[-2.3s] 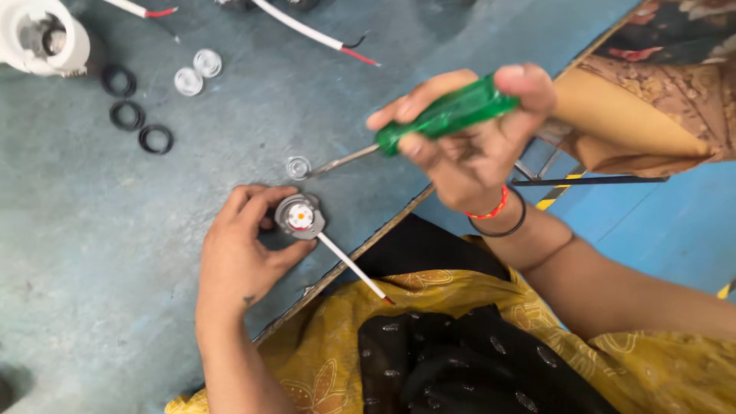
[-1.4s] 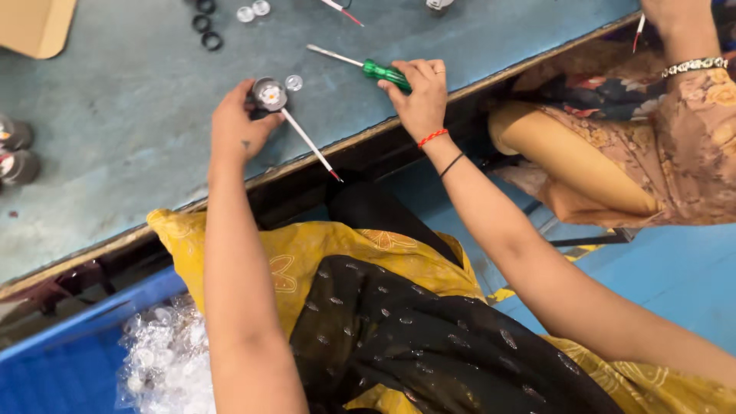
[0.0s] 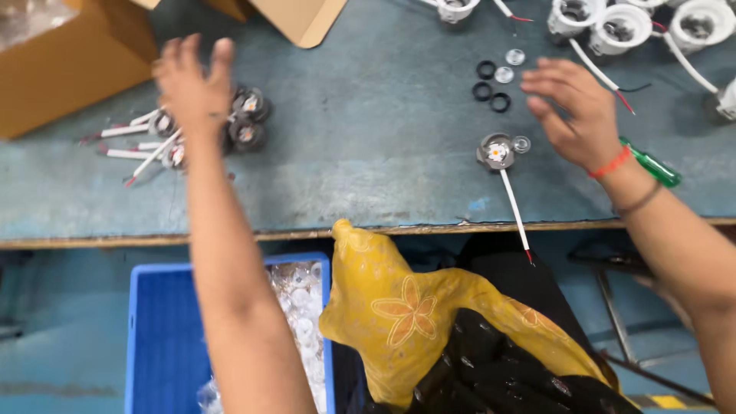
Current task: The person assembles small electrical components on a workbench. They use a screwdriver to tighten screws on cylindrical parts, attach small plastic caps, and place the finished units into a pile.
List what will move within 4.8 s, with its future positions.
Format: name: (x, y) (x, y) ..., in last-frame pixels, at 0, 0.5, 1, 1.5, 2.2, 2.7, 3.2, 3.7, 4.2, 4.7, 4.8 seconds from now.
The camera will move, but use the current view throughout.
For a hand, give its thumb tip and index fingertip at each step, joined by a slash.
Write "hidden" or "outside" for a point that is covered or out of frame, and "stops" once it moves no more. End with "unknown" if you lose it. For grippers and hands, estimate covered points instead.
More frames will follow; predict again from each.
grey LED housing with white cable: (496, 152) (496, 152) (496, 152) (494, 174) (495, 174) (493, 172) (493, 174) (498, 176) (498, 173) (509, 173) (510, 174)
small clear plastic lens: (521, 144) (521, 144) (527, 173) (527, 173) (504, 179) (498, 176) (499, 178) (501, 178) (503, 174) (514, 173) (515, 173)
black plastic ring: (500, 102) (500, 102) (500, 102) (500, 102) (500, 102) (500, 102) (500, 102) (503, 120) (543, 180) (533, 172) (534, 173)
left hand: (226, 49)/(193, 38) (285, 112)/(260, 102) (416, 114)/(395, 77) (485, 197)/(494, 157) (487, 201)/(494, 157) (487, 202)/(493, 156) (488, 202)/(495, 159) (489, 202)/(499, 162) (491, 196)/(501, 157) (503, 195)/(517, 156) (503, 196)/(517, 157)
right hand: (531, 100)/(528, 89) (560, 185)/(564, 173) (522, 180)/(528, 164) (526, 178)/(534, 172) (522, 190)/(511, 176) (518, 201)/(498, 181) (513, 199)/(498, 182) (508, 133)/(507, 124) (559, 169)/(560, 162) (543, 177)/(549, 159) (542, 179)/(551, 159)

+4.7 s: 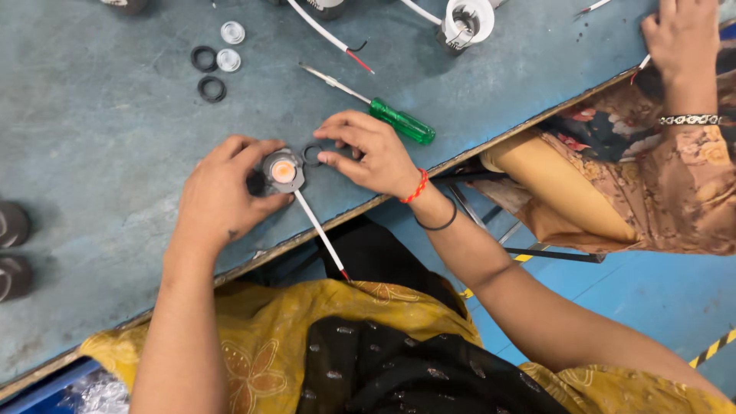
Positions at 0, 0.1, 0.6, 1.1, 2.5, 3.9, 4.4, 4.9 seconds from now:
black plastic ring: (313, 155) (314, 157) (316, 157) (317, 149) (286, 163) stops
right hand: (323, 159)/(318, 137) (323, 161)/(319, 137) (323, 165)/(319, 139) (328, 165)/(325, 149) (300, 179)/(276, 157) (295, 171)/(282, 159) stops

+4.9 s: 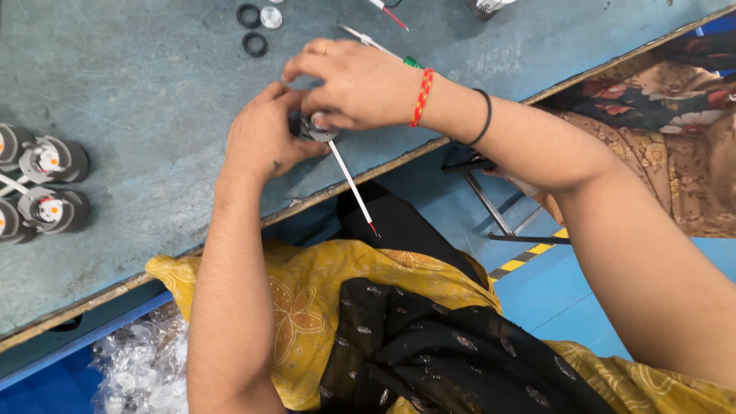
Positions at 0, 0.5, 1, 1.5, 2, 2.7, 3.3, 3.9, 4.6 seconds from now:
green-handled screwdriver: (408, 61) (408, 61) (408, 61) (408, 61) (408, 61) (408, 61) (408, 61) (406, 73) (317, 66)
grey LED housing with white cable: (316, 124) (315, 122) (315, 123) (313, 124) (313, 125) (314, 127) (312, 125) (288, 112) (316, 12)
small clear plastic lens: (319, 120) (320, 117) (318, 121) (316, 121) (316, 124) (317, 125) (317, 123) (291, 111) hidden
black plastic ring: (319, 120) (320, 118) (317, 121) (315, 121) (314, 124) (314, 126) (314, 124) (291, 111) hidden
left hand: (323, 151)/(309, 102) (323, 150)/(309, 109) (323, 154)/(307, 103) (323, 154)/(309, 105) (322, 158)/(310, 106) (321, 158)/(310, 112) (321, 154)/(309, 108) (306, 135)/(277, 96) (249, 41)/(267, 37)
right hand: (327, 130)/(315, 113) (329, 123)/(312, 113) (321, 130)/(318, 106) (317, 130)/(311, 108) (315, 130)/(314, 108) (318, 132)/(324, 115) (323, 123)/(322, 116) (387, 80)/(391, 67) (341, 73)/(329, 82)

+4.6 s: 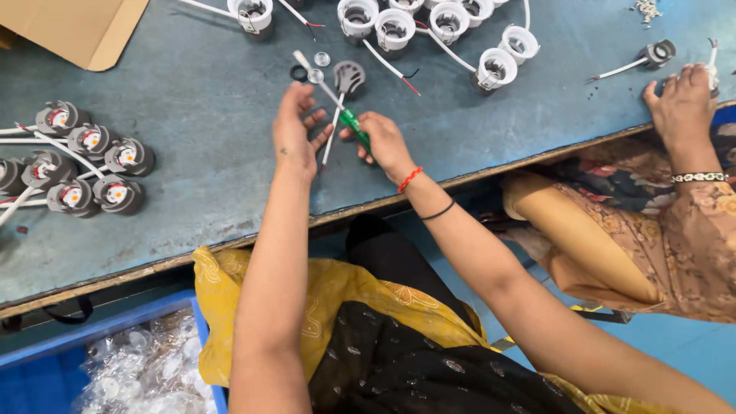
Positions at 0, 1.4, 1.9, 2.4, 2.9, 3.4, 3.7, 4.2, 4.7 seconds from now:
green-handled screwdriver: (346, 116) (362, 120) (370, 140) (365, 100) (341, 152) (337, 149) (336, 144) (334, 148) (333, 155)
grey LED housing with white cable: (350, 77) (283, 100) (259, 90) (257, 82) (265, 82) (271, 77) (285, 65) (290, 64) (310, 75)
small clear plastic lens: hidden (284, 101) (260, 90) (259, 82) (267, 84) (275, 79) (282, 75) (294, 67) hidden
black plastic ring: hidden (284, 101) (260, 90) (259, 82) (267, 84) (275, 79) (290, 67) (294, 67) hidden
left hand: (299, 93)/(311, 92) (250, 80)/(281, 75) (221, 69)/(260, 62) (223, 62)/(256, 53) (227, 56)/(266, 54) (225, 53)/(275, 53) (233, 38)/(286, 39) (238, 35)/(289, 37) (273, 47)/(311, 44)
right hand: (364, 122)/(354, 128) (369, 131)/(365, 119) (370, 150)/(359, 141) (368, 112)/(356, 99) (342, 163)/(339, 140) (339, 161)/(338, 133) (344, 149)/(340, 139) (340, 151)/(342, 154) (340, 152)/(339, 161)

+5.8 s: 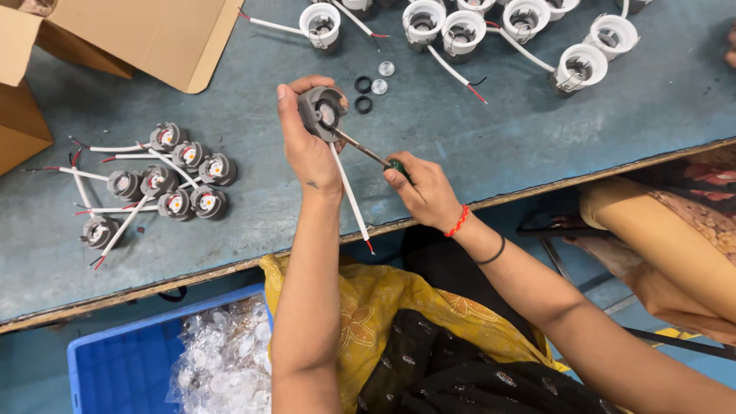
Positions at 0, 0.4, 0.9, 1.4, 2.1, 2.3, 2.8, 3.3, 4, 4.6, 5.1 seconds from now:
green-handled screwdriver: (386, 164) (382, 165) (381, 172) (379, 172) (377, 176) (406, 161) (390, 181) (386, 181) (381, 175) (449, 170) (430, 160)
grey LED housing with white cable: (321, 113) (328, 102) (347, 109) (367, 113) (337, 131) (316, 124) (330, 122) (342, 123) (360, 119) (389, 144) (406, 158)
small clear plastic lens: (327, 113) hidden hidden hidden (339, 132) (317, 125) (333, 121) (348, 125) (373, 138) (389, 146) hidden
black plastic ring: (327, 113) hidden hidden hidden (339, 132) (317, 125) (333, 121) (348, 125) (373, 138) (389, 146) hidden
left hand: (277, 93)/(323, 87) (291, 93)/(326, 81) (313, 105)/(333, 91) (324, 113)/(340, 94) (297, 113)/(330, 104) (278, 110)/(317, 102) (290, 110)/(324, 101) (308, 114)/(333, 97) (334, 117)/(345, 98) (363, 121)/(390, 132) (381, 141)/(398, 156)
right hand: (385, 172)/(388, 163) (383, 175)/(383, 170) (382, 178)/(381, 176) (381, 179)/(376, 179) (385, 177)/(383, 181) (412, 165)/(400, 183) (389, 188)/(394, 188) (387, 187)/(387, 184) (385, 182)/(383, 182) (417, 176)/(435, 170) (405, 174)/(424, 167)

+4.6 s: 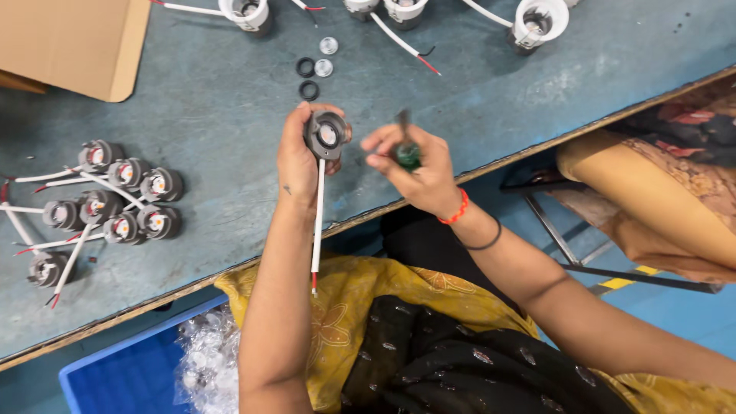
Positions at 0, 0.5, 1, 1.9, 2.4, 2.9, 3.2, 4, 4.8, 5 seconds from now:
green-handled screwdriver: (406, 147) (384, 139) (398, 147) (639, 31) outside outside outside outside outside outside
grey LED housing with white cable: (327, 133) (352, 143) (407, 150) (637, 8) (646, 19) stops
small clear plastic lens: (328, 135) hidden hidden (634, 10) (647, 20) stops
black plastic ring: (328, 135) hidden hidden (634, 10) (647, 20) stops
white spotlight unit with cable: (541, 21) (541, 21) (541, 21) (541, 21) outside outside outside outside outside outside
white spotlight unit with cable: (404, 8) (404, 8) (404, 8) (404, 8) (404, 8) (404, 8) outside outside outside outside
white spotlight unit with cable: (361, 5) (361, 5) (361, 5) (361, 5) (361, 5) (361, 5) outside outside outside outside
left hand: (300, 105)/(335, 113) (330, 122)/(353, 135) (370, 133)/(389, 128) (390, 139)/(402, 119) (367, 127)/(379, 103) (399, 132)/(362, 88) (465, 54)/outside (444, 6)/outside (455, 21)/outside (455, 48)/outside
right hand: (373, 159)/(391, 149) (359, 158)/(378, 148) (387, 177)/(405, 145) (587, 47)/(604, 43) (512, 6)/outside (501, 9)/outside (494, 1)/outside outside outside outside

